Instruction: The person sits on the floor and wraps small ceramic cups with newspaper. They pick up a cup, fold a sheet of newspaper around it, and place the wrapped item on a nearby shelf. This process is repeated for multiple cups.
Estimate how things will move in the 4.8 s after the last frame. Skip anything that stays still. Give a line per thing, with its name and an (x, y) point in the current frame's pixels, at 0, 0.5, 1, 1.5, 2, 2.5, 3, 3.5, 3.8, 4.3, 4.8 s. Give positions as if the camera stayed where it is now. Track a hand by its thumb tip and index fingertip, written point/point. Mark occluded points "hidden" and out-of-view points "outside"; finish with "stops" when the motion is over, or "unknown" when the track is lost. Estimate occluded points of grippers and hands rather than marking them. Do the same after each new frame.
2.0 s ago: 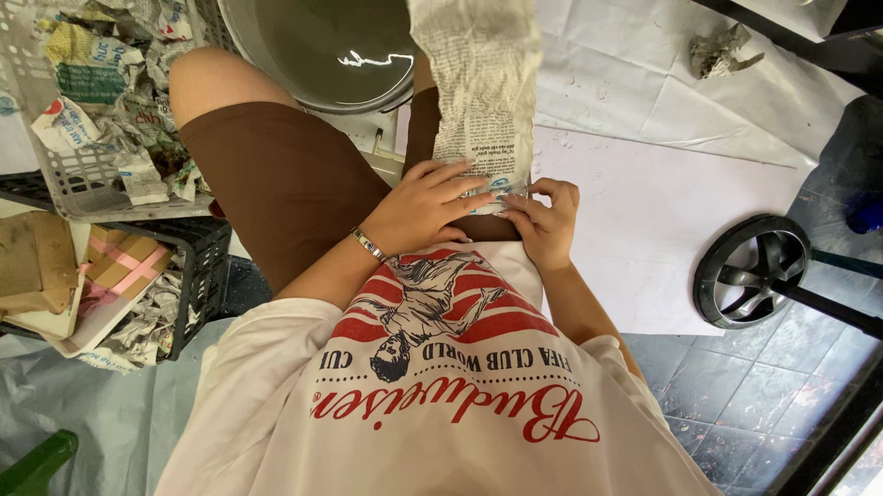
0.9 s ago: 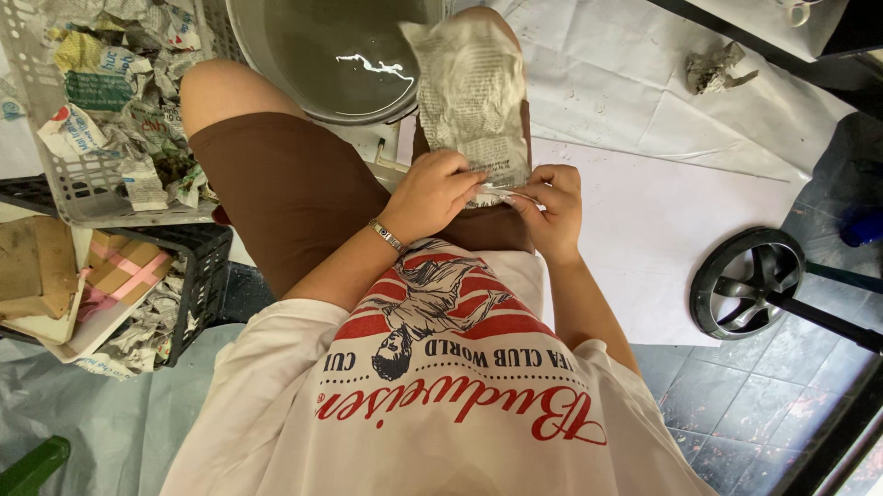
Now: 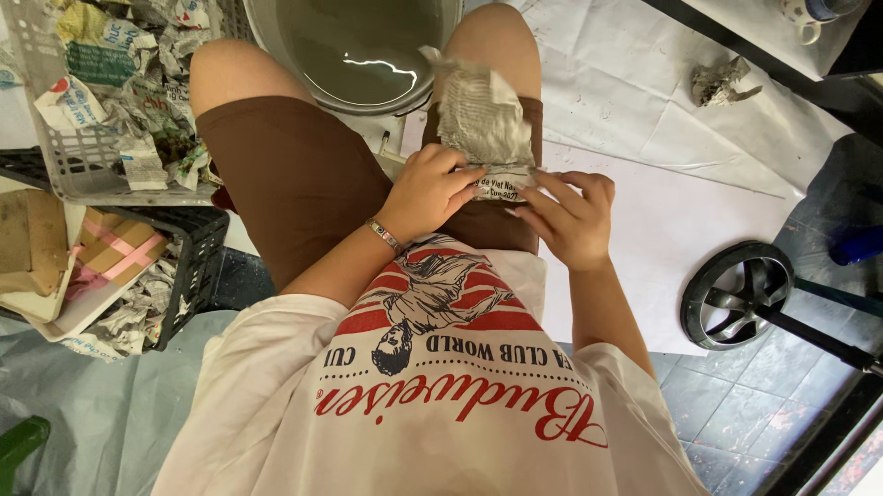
printed newspaper strip wrapping a small item: (486, 135) (480, 120) (485, 116) (487, 133) (481, 124) (484, 126) (493, 135) (493, 129) (497, 121) (502, 134) (506, 197)
left hand: (475, 194)/(485, 172) (468, 195)/(459, 158) (472, 187)/(473, 163) (476, 161)/(464, 164) (475, 181)/(473, 153) (473, 177)/(477, 139) (475, 165)/(475, 140) (477, 148)/(487, 121) (485, 150)/(485, 108) (474, 148)/(474, 120) (498, 245)/(509, 203)
right hand: (519, 205)/(528, 185) (507, 195)/(510, 162) (508, 179)/(519, 151) (509, 194)/(525, 161) (509, 171)/(535, 130) (504, 175)/(520, 139) (507, 180)/(523, 142) (502, 165)/(517, 120) (509, 131)/(522, 91) (535, 100)/(536, 133) (527, 242)/(492, 169)

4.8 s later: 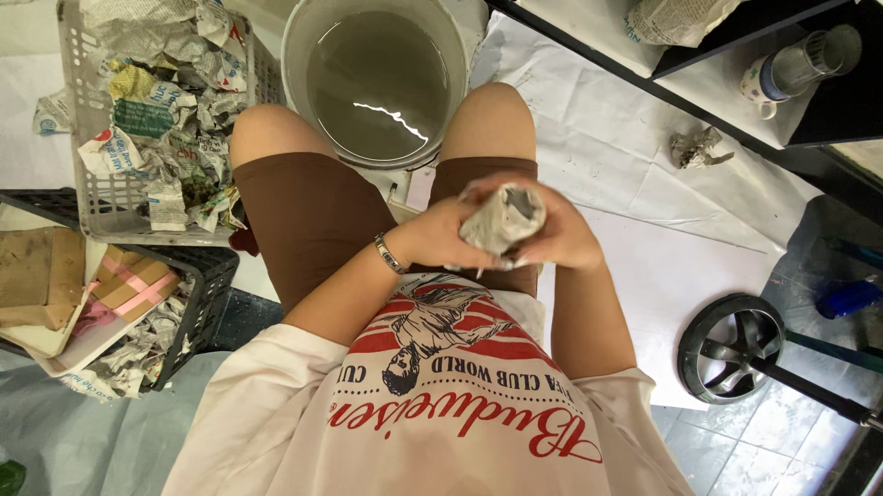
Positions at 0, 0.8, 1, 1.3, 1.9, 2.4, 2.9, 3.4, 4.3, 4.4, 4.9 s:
printed newspaper strip wrapping a small item: (501, 220) (486, 271) (484, 273) (486, 261) (478, 213) (486, 217) (489, 283) (481, 249) (475, 208) (482, 207) (488, 216)
left hand: (494, 266)/(503, 228) (480, 324)/(487, 307) (482, 313)/(502, 283) (479, 297)/(495, 268) (474, 230)/(467, 209) (496, 260)/(488, 239) (463, 325)/(473, 320) (483, 295)/(490, 282) (460, 210)/(465, 189) (458, 207)/(472, 180) (479, 233)/(484, 188)
right hand: (520, 255)/(489, 193) (506, 268)/(476, 257) (502, 240)/(473, 243) (488, 272)/(481, 241) (497, 165)/(501, 183) (480, 200)/(472, 168) (509, 300)/(490, 268) (462, 244)/(470, 233) (487, 162)/(496, 172) (487, 162)/(493, 172) (492, 158)/(486, 194)

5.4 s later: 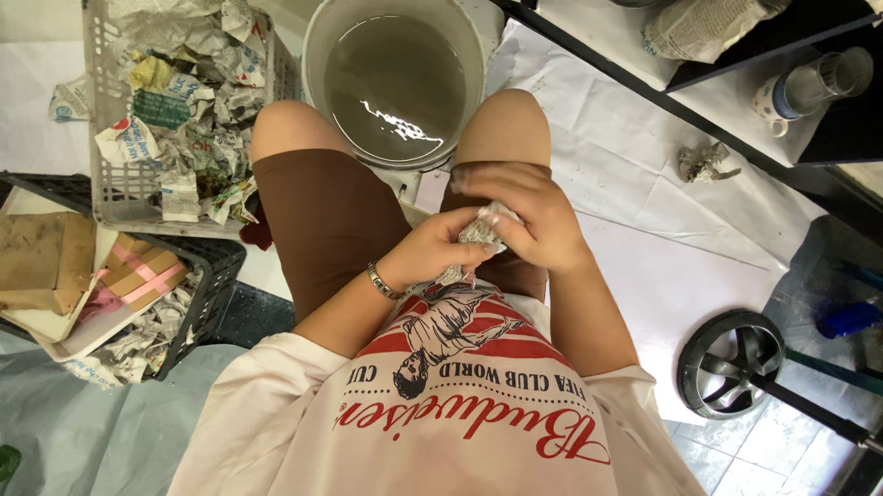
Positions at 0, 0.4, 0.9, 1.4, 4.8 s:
printed newspaper strip wrapping a small item: (477, 240) (459, 256) (448, 251) (443, 247) hidden
left hand: (491, 248)/(504, 222) (464, 268)/(476, 257) (436, 256)/(462, 253) (445, 247)/(462, 242) (407, 161)/(411, 140)
right hand: (493, 212)/(481, 186) (489, 234)/(481, 222) (478, 240)/(466, 196) (461, 201)/(461, 201) outside

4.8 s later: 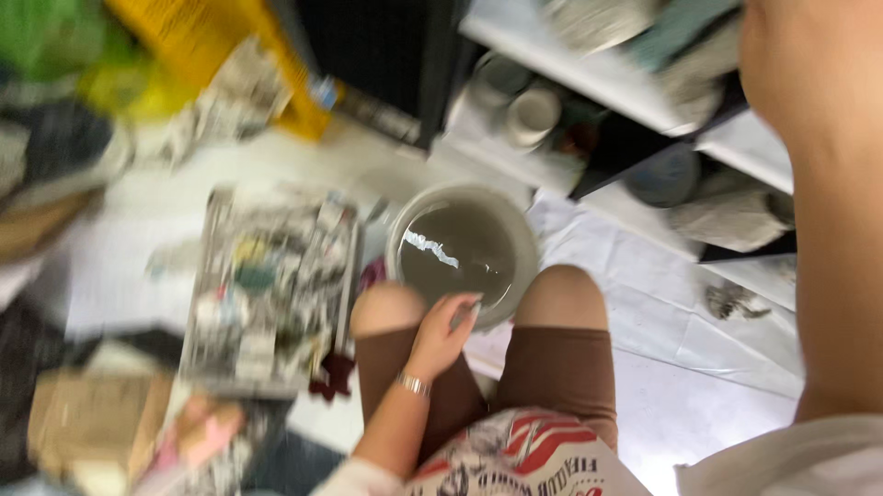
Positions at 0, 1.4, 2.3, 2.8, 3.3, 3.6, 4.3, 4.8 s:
newspaper sheet with blue headline and photo: hidden hidden hidden hidden hidden hidden (290, 317) (248, 325)
crumpled newspaper with green and yellow patch: (254, 273) (218, 290) (211, 294) (221, 281) (236, 282) (236, 282) (235, 274) (220, 260)
left hand: (473, 315)/(476, 296) (289, 345)/(271, 335) (252, 348)/(234, 357) (308, 303)/(308, 297) (296, 333)/(298, 303) (318, 308)/(294, 288) (293, 304)/(291, 303) (238, 338)/(223, 343)
right hand: (750, 22)/(759, 15) (338, 345)/(319, 339) (342, 341)/(322, 336) (343, 338)/(323, 333) (340, 337)/(322, 333) (339, 337)/(321, 333) (345, 342)/(324, 337) (328, 336)/(311, 309)

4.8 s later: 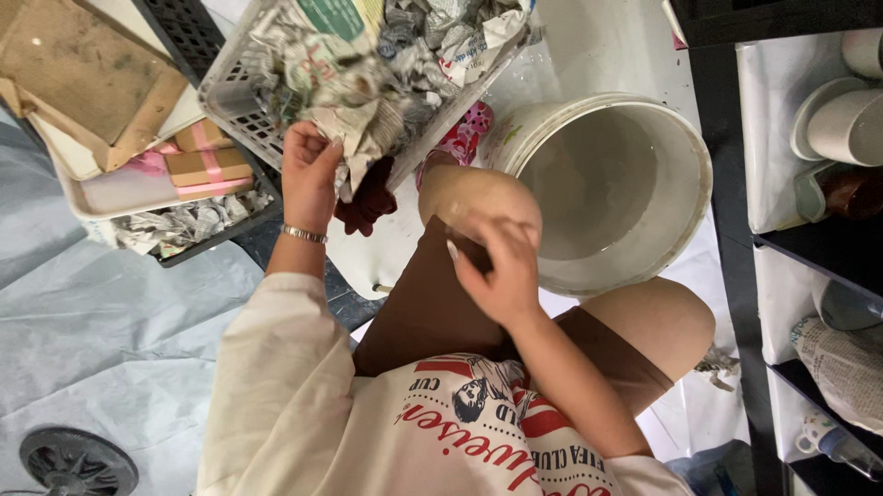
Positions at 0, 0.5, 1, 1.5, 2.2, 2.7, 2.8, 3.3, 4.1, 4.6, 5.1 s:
newspaper sheet with blue headline and photo: (356, 138) (460, 250) (596, 368) (630, 384) (606, 387) (621, 383) (616, 383) (616, 366) (623, 376) (584, 349) (574, 347)
left hand: (338, 144)/(319, 136) (463, 301)/(448, 225) (524, 429)/(567, 407) (605, 480)/(645, 422) (562, 403)/(573, 390) (547, 357)/(568, 326) (562, 350)/(588, 323) (594, 410)/(632, 409) (553, 414)/(591, 381) (542, 373)/(557, 297) (544, 342)/(536, 319)
right hand: (457, 251)/(463, 212) (464, 269)/(477, 226) (631, 343)/(634, 310) (597, 428)/(645, 390) (671, 408)/(652, 385) (688, 422)/(689, 409) (681, 418)/(685, 408) (652, 416)/(650, 411) (596, 387)/(629, 373) (620, 359)/(654, 344) (635, 372)/(659, 356)

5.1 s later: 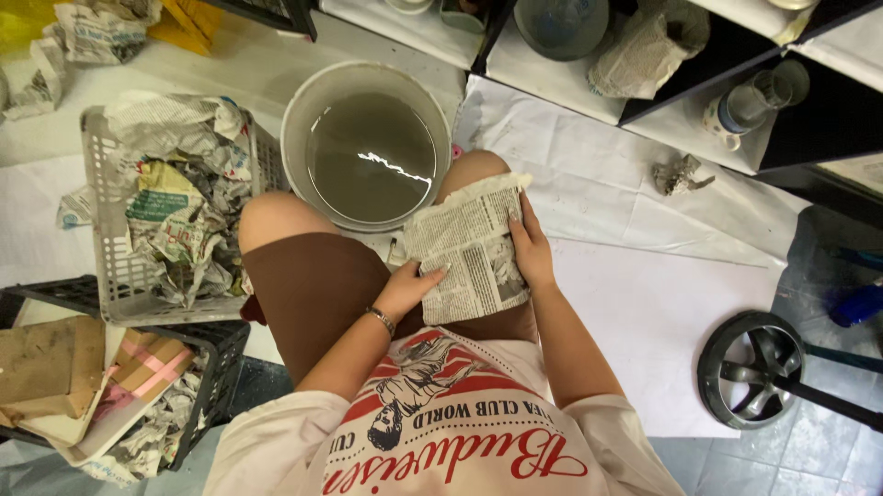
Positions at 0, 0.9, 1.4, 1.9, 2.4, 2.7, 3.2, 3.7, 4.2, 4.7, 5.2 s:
newspaper sheet with blue headline and photo: (466, 251) (458, 238) (468, 240) (457, 241) (455, 241) (459, 237) (454, 248) (456, 243) (457, 240) (459, 242) (479, 233)
small blue-and-white ceramic dish: (410, 4) (410, 4) (410, 4) (410, 4) (410, 4) (410, 4) (410, 4) (410, 4) (410, 4) (430, 20) (420, 297)
left hand: (442, 270)/(436, 263) (483, 272)/(491, 245) (507, 313)/(510, 260) (504, 313)/(504, 262) (500, 283)/(506, 261) (496, 279)/(506, 257) (507, 283)/(506, 263) (504, 279)/(505, 260) (498, 277)/(500, 263) (497, 316)/(506, 260) (507, 298)/(520, 262)
right hand: (514, 220)/(523, 193) (501, 221)/(509, 193) (496, 128)/(495, 109) (403, 34)/outside (403, 28)/outside outside outside outside (409, 54)/outside (431, 37)/(439, 56) (452, 307)/(447, 306)

